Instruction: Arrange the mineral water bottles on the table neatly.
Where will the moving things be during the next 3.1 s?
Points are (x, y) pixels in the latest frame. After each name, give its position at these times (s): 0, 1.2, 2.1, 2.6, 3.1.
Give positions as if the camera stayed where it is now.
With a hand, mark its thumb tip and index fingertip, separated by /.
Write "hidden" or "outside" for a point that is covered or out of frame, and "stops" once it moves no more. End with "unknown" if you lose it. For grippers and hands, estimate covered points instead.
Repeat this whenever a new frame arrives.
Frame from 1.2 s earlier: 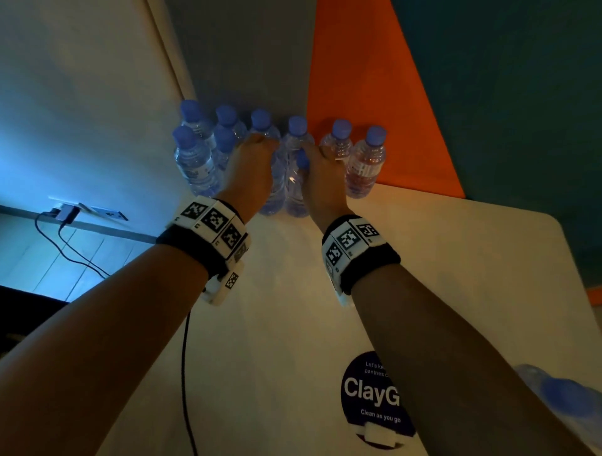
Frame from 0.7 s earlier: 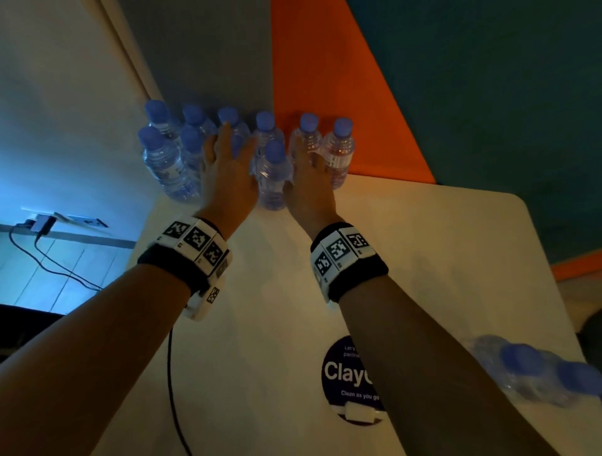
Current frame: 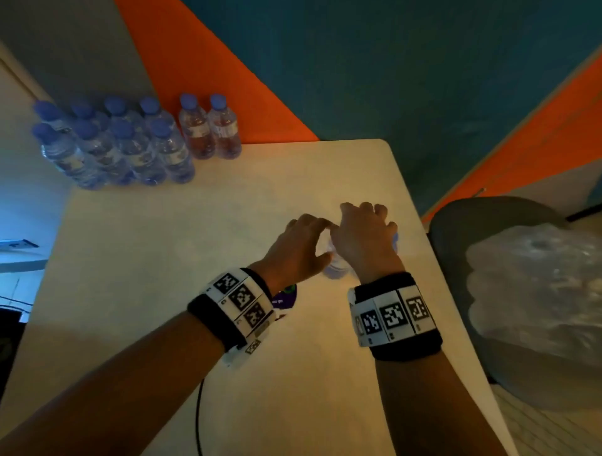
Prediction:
small water bottle with blue cap: (336, 259) (240, 214) (205, 153) (205, 150) (197, 141)
small water bottle with blue cap: (380, 250) (281, 227) (231, 159) (224, 150) (224, 147)
left hand: (329, 254)/(330, 224) (245, 200)/(237, 186) (203, 136)/(192, 120) (208, 144)/(189, 115) (190, 173)/(182, 140)
right hand: (338, 223)/(342, 213) (282, 217)/(275, 203) (235, 145)/(224, 127) (225, 134)/(213, 114) (228, 140)/(213, 108)

